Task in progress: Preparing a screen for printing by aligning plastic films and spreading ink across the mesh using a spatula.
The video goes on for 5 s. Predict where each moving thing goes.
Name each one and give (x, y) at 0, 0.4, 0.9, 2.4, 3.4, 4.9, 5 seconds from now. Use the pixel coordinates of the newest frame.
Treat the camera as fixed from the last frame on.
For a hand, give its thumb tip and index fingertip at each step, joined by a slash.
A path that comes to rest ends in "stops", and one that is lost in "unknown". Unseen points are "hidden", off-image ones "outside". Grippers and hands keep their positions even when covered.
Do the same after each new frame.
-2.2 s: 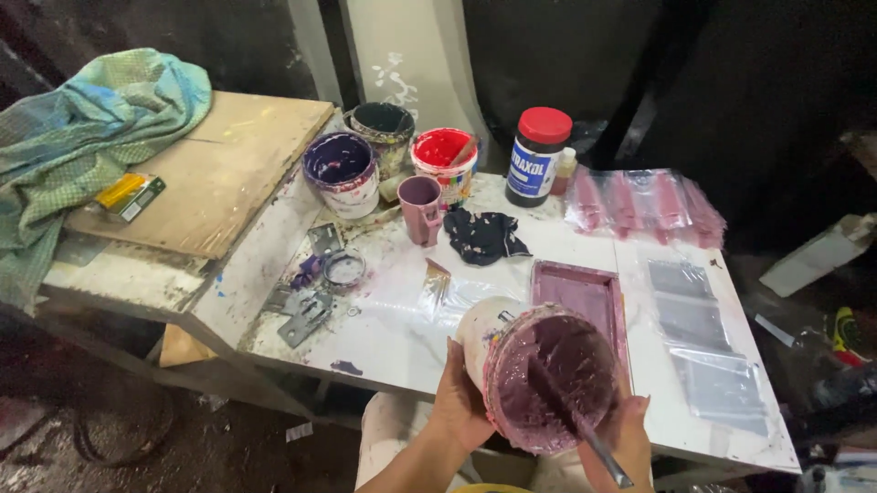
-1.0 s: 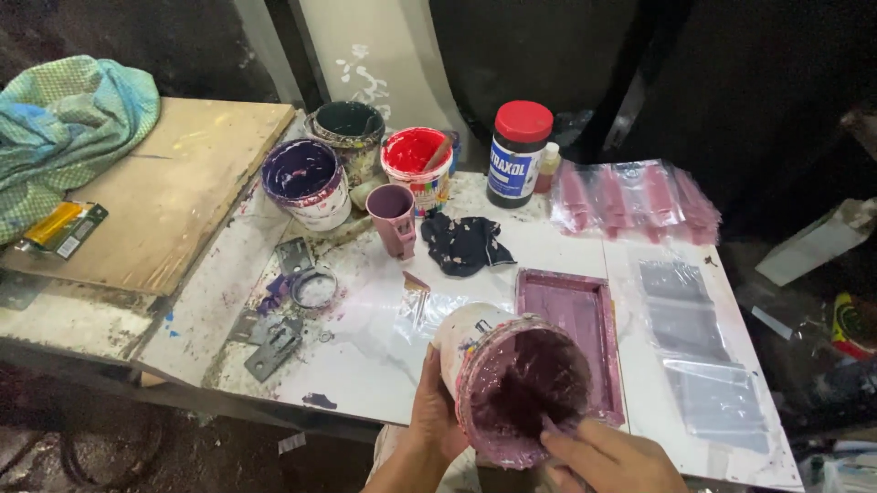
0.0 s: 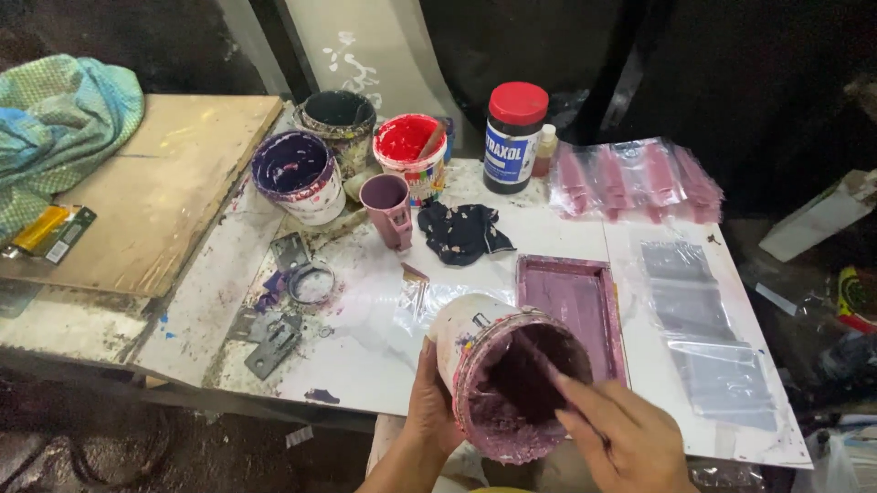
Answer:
white tub of mauve ink: (510, 374) (509, 369) (503, 362) (533, 367) (596, 361) (586, 357) (588, 359)
ink-coated stirring stick: (551, 373) (554, 373) (539, 414) (579, 401) (617, 410) (614, 414) (607, 410)
left hand: (429, 335)/(478, 325) (430, 330)/(470, 322) (425, 327)/(460, 315) (453, 323)/(503, 316) (525, 307)/(579, 313) (516, 306)/(555, 308) (517, 308)/(556, 311)
right hand: (559, 422)/(557, 388) (559, 414)/(556, 387) (566, 439)/(549, 426) (601, 432)/(589, 414) (652, 448)/(630, 432) (617, 436)/(614, 418) (610, 436)/(605, 420)

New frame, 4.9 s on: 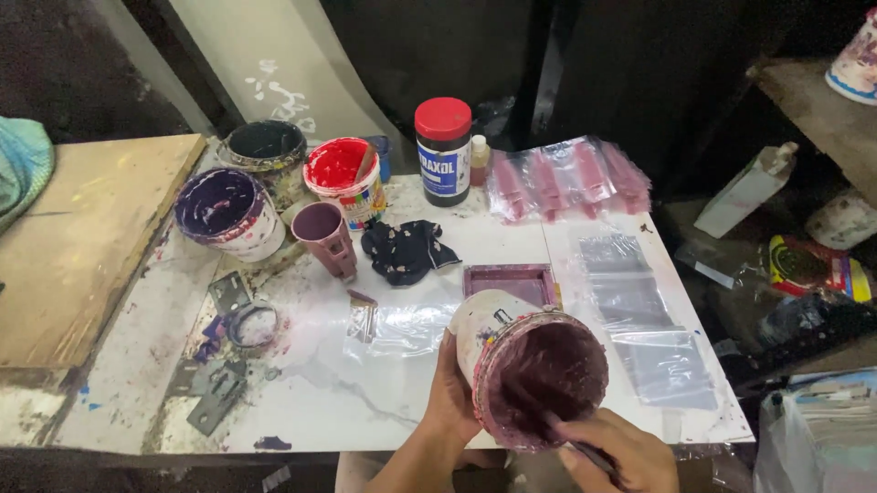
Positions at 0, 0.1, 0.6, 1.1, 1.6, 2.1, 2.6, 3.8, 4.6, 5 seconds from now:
ink-coated stirring stick: (556, 426) (549, 423) (553, 427) (573, 407) (551, 435) (592, 405) (556, 438) (557, 434) (578, 401) (569, 422)
left hand: (453, 328)/(497, 322) (455, 330)/(499, 325) (446, 338)/(483, 337) (443, 336)/(483, 335) (449, 335)/(489, 330) (448, 334)/(486, 334) (442, 335)/(492, 329) (448, 339)/(484, 334) stops
right hand: (560, 449)/(556, 431) (553, 450)/(547, 434) (566, 448)/(558, 429) (582, 446)/(568, 420) (570, 454)/(559, 443) (601, 436)/(592, 422) (579, 461)/(563, 451) (578, 450)/(564, 438) (588, 444)/(586, 420) (585, 440)/(572, 426)

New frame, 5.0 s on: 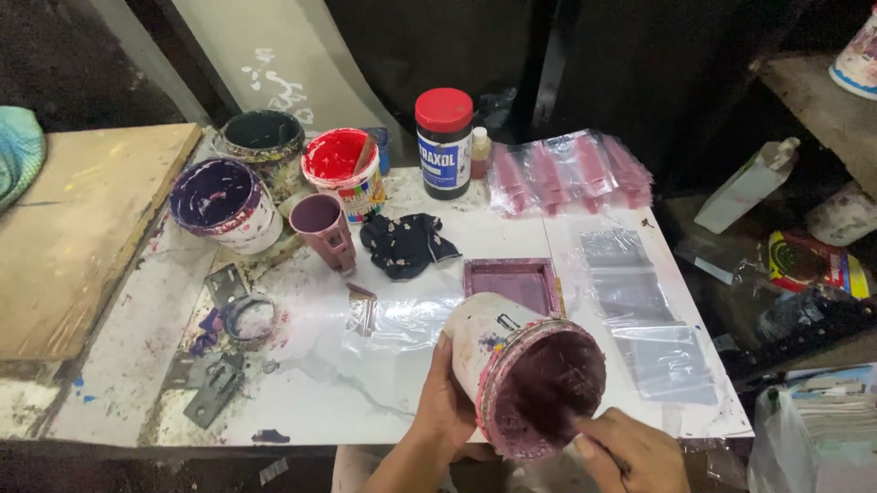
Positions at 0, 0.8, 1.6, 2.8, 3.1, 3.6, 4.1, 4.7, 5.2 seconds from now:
ink-coated stirring stick: (570, 418) (563, 435) (564, 425) (570, 430) (581, 400) (586, 412) (576, 430) (567, 426) (591, 397)
right hand: (586, 436)/(574, 421) (594, 458)/(573, 440) (587, 444)/(567, 428) (586, 445)/(569, 442) (586, 446)/(590, 419) (605, 449)/(592, 431) (602, 444)/(578, 438) (583, 444)/(569, 433) (602, 437)/(598, 419)

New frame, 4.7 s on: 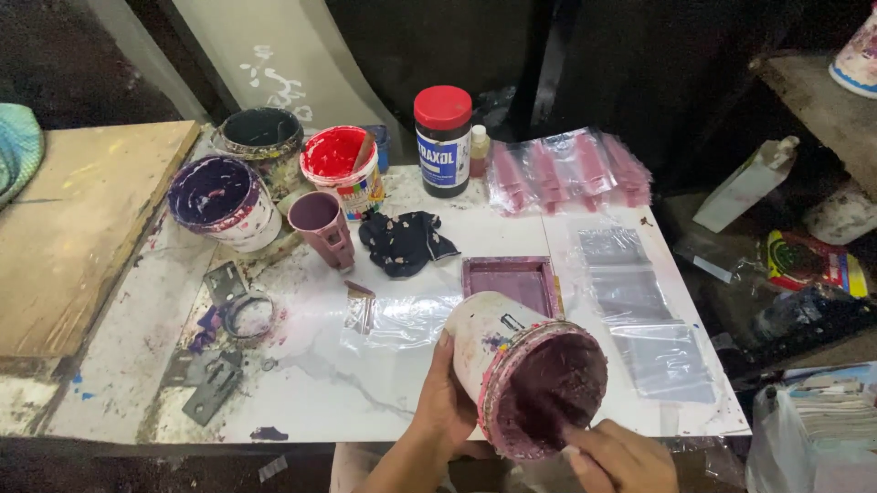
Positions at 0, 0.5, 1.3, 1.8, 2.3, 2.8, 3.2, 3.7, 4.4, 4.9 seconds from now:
white tub of mauve ink: (526, 375) (526, 373) (523, 374) (528, 380) (524, 376) (529, 380) (526, 375) (523, 377) (515, 375) (484, 342)
ink-coated stirring stick: (565, 425) (589, 395) (567, 440) (574, 400) (582, 416) (577, 417) (565, 428) (563, 423) (559, 425) (582, 372)
left hand: (445, 331)/(479, 328) (443, 330)/(481, 328) (442, 331)/(477, 329) (445, 332)/(478, 327) (443, 333)/(481, 332) (445, 334)/(479, 329) (446, 330)/(478, 325) (440, 333)/(477, 326) (432, 332)/(473, 327) (405, 326)/(445, 311)
right hand: (580, 443)/(567, 431) (600, 435)/(596, 417) (596, 457)/(570, 445) (589, 442)/(586, 423) (606, 445)/(584, 422) (587, 448)/(580, 429) (593, 446)/(574, 436) (585, 442)/(566, 429) (580, 443)/(565, 424) (654, 402)/(633, 389)

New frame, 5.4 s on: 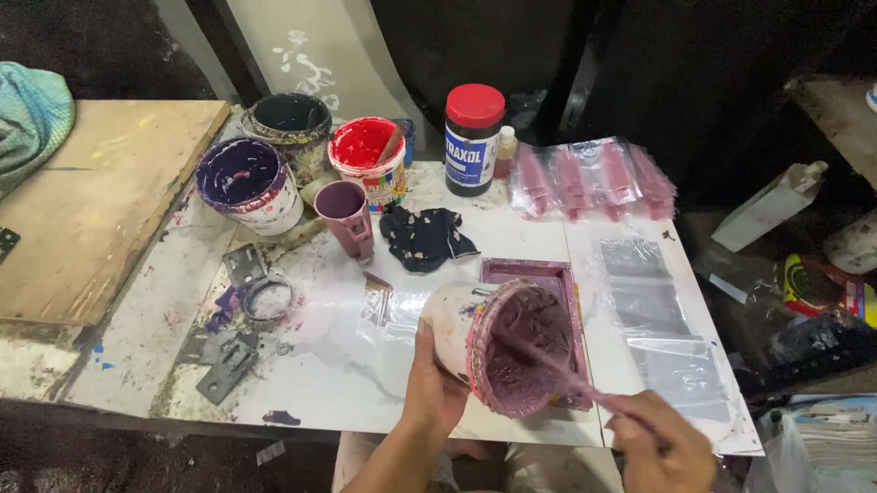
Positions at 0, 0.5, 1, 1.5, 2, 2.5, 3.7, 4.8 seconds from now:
white tub of mauve ink: (499, 344) (452, 323) (429, 330) (435, 335) (437, 336) (439, 328) (520, 248) (500, 199)
ink-coated stirring stick: (578, 383) (606, 317) (582, 325) (575, 325) (569, 325) (590, 320) (557, 288) (531, 188)
left hand: (422, 321)/(452, 311) (384, 323)/(412, 303) (357, 332)/(389, 310) (364, 331)/(392, 310) (366, 331)/(395, 310) (369, 326)/(399, 306) (438, 250)/(440, 249) (460, 246)/(453, 218)
right hand: (621, 417)/(602, 397) (687, 352)/(667, 349) (622, 340)/(608, 337) (603, 338)/(595, 333) (591, 347)/(583, 335) (624, 351)/(616, 338) (549, 316)/(542, 305) (543, 239)/(545, 224)

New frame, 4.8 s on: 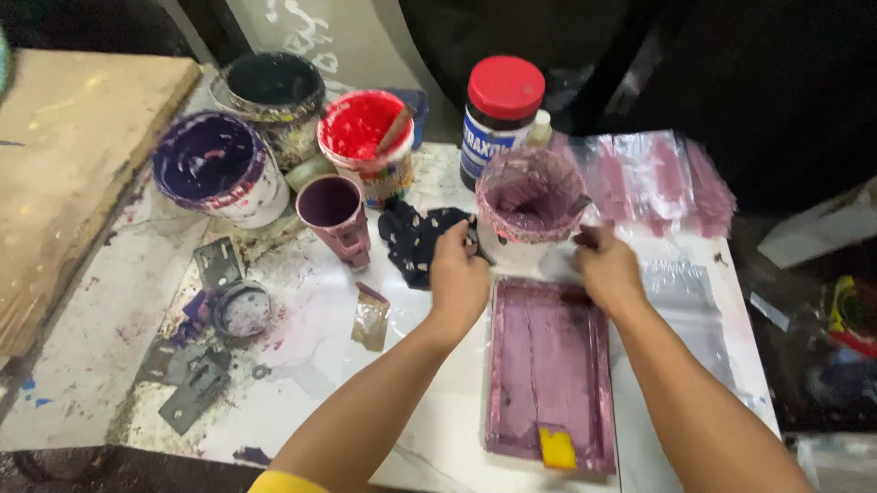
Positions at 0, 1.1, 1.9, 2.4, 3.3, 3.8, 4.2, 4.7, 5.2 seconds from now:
small yellow squeegee: (556, 446) (556, 446) (546, 445) (545, 445) (552, 348) (555, 300) hidden hidden hidden
left hand: (470, 267)/(464, 230) (419, 390)/(383, 350) (525, 472)/(497, 357) (524, 469)/(501, 356) (521, 472)/(506, 361) (506, 466)/(499, 370) stops
right hand: (571, 258)/(573, 238) (609, 460)/(618, 426) (547, 467)/(545, 443) (543, 458)/(543, 442) (557, 435)/(547, 431) (554, 315)/(558, 310) (543, 315)/(546, 315) (542, 310)/(545, 308) (549, 308)/(550, 303)

